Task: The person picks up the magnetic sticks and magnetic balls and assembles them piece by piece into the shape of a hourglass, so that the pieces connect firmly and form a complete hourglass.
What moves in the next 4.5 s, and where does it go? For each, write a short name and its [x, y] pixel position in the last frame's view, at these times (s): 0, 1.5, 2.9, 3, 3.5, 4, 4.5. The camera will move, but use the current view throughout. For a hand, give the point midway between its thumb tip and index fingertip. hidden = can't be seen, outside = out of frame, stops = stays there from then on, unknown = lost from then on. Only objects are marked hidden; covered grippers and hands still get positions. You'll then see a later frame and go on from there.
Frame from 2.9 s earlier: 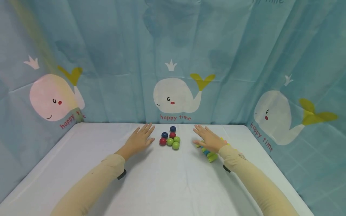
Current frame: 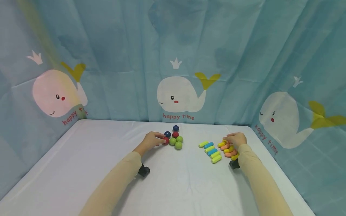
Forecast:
red magnetic ball: [166, 141] [162, 145] [165, 154] [165, 154] [166, 154] [164, 152] [163, 151]
yellow curved magnetic stick: [222, 143] [214, 140] [177, 157] [177, 157] [176, 156] [171, 159] [169, 161]
left hand: [162, 140] [157, 144] [160, 153] stops
right hand: [224, 138] [215, 135] [179, 152] [179, 152] [178, 153] [174, 159] [170, 161]

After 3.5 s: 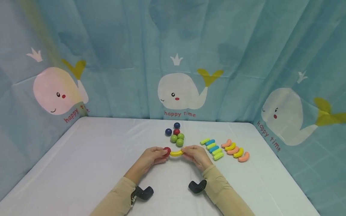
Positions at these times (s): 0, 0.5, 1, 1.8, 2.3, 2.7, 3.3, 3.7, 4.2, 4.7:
yellow curved magnetic stick: [177, 154] [172, 157] [170, 159] [169, 160] [169, 160] [168, 162] [168, 162] [167, 165] [164, 165] [163, 164]
pink curved magnetic stick: [227, 144] [227, 144] [227, 144] [227, 144] [227, 144] [227, 144] [227, 144] [227, 144] [227, 144] [228, 135]
right hand: [179, 150] [175, 156] [171, 159] [211, 138] [227, 135] [231, 136] [232, 141] [230, 142] [229, 141] [227, 132]

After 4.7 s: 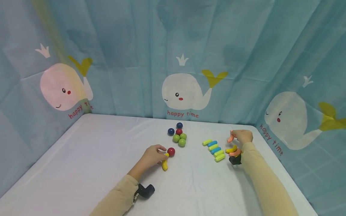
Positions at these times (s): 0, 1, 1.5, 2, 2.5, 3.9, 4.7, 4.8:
red magnetic ball: [171, 152] [171, 151] [171, 152] [172, 152] [171, 153] [163, 156] stops
yellow curved magnetic stick: [165, 163] [162, 161] [162, 161] [163, 161] [163, 164] [164, 170] stops
pink curved magnetic stick: [231, 137] [193, 153] [186, 154] [183, 154] [182, 155] [173, 151] [170, 150] [170, 150]
green magnetic ball: [182, 143] [182, 143] [182, 143] [182, 143] [182, 143] [183, 145] [185, 150] [185, 150]
right hand: [230, 134] [186, 149] [177, 151] [175, 152] [180, 156] [180, 143] [182, 149] [182, 149]

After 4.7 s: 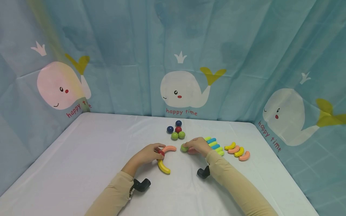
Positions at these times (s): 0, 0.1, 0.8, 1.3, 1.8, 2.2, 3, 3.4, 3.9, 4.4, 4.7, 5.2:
red magnetic ball: [161, 155] [161, 155] [161, 155] [163, 157] [163, 159] [163, 159] [163, 159] [163, 159] [163, 159] [162, 163] [161, 164] [160, 166]
yellow curved magnetic stick: [163, 168] [163, 168] [163, 168] [168, 169] [169, 170] [169, 170] [169, 170] [169, 170] [169, 170] [170, 174] stops
pink curved magnetic stick: [169, 148] [169, 148] [171, 149] [171, 147] [170, 149] [170, 148] [170, 148] [170, 148] [170, 148] [168, 152] [166, 153] [164, 154]
green magnetic ball: [184, 148] [184, 148] [182, 149] [181, 149] [180, 149] [180, 149] [180, 149] [180, 149] [180, 149] [177, 150] [175, 151] [174, 151]
pink curved magnetic stick: [245, 157] [245, 157] [245, 157] [245, 157] [245, 157] [245, 157] [245, 157] [245, 157] [245, 157] [245, 160] [235, 154] [201, 154]
right hand: [182, 147] [181, 147] [180, 148] [179, 148] [189, 143] [212, 139] [242, 147] [252, 154] [246, 153] [245, 155] [231, 150] [195, 150]

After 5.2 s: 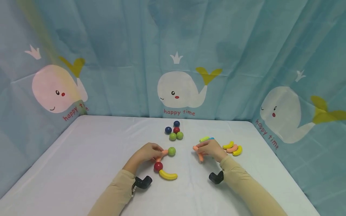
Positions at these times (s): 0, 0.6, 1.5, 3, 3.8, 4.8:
red magnetic ball: [158, 167] [158, 167] [159, 172] [158, 182] [163, 181] [164, 181]
yellow curved magnetic stick: [168, 176] [167, 177] [170, 179] [172, 181] [175, 178] [176, 177]
pink curved magnetic stick: [162, 155] [162, 155] [160, 158] [151, 171] [153, 172] [153, 172]
green magnetic ball: [172, 152] [172, 152] [169, 153] [157, 160] stops
pink curved magnetic stick: [199, 154] [185, 156] [180, 155] [168, 154] [166, 152] [164, 150]
green magnetic ball: [180, 136] [180, 136] [180, 136] [182, 149] [178, 153] [174, 151]
right hand: [194, 150] [179, 154] [181, 140] [178, 149] [174, 153] [178, 171]

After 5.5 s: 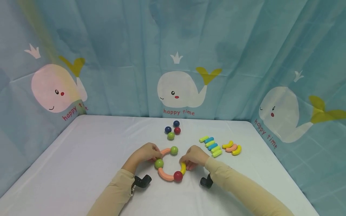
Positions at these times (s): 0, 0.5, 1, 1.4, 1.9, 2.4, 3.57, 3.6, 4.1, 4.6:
red magnetic ball: [178, 176] [182, 172] [183, 168] [184, 168] [186, 164] stops
yellow curved magnetic stick: [183, 167] [184, 161] [183, 157] [183, 157] [183, 154] stops
pink curved magnetic stick: [165, 176] [169, 176] [171, 174] [172, 174] [174, 172] stops
lime straight magnetic stick: [204, 139] [204, 139] [204, 139] [204, 139] [204, 139] [204, 139] [202, 140] [202, 140] [201, 137] [186, 137]
left hand: [157, 157] [160, 156] [161, 157] [162, 157] [162, 156] [162, 152] [160, 156] stops
right hand: [179, 165] [179, 163] [179, 159] [179, 158] [179, 156] [182, 151] [202, 138] [202, 138] [199, 138] [182, 139]

